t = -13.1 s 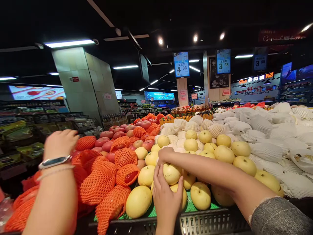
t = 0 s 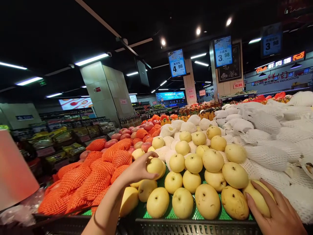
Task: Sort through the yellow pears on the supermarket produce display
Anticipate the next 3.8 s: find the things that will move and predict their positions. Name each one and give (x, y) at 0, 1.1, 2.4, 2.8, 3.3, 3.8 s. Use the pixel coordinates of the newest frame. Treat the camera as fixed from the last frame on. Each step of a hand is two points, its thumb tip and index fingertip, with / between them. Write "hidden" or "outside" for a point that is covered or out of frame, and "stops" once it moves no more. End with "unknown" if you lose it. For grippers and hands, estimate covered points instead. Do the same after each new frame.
yellow pear: (156, 167) (159, 175) stops
yellow pear: (158, 142) (163, 147) (158, 142) stops
yellow pear: (182, 148) (182, 148) (182, 148) (183, 148) (185, 148) (174, 145)
left hand: (157, 173)/(157, 158) (165, 155)/(160, 142) unknown

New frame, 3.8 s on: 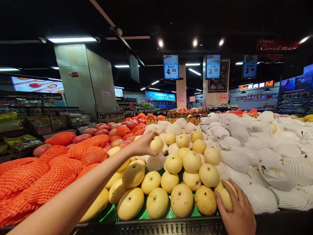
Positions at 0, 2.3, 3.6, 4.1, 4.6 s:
yellow pear: (156, 145) (157, 162) stops
yellow pear: (170, 138) (171, 139) (165, 150) stops
left hand: (158, 153)/(158, 138) (169, 145)/(172, 133) (174, 136)/(177, 126) (174, 137)/(174, 125) (162, 133)/(162, 121)

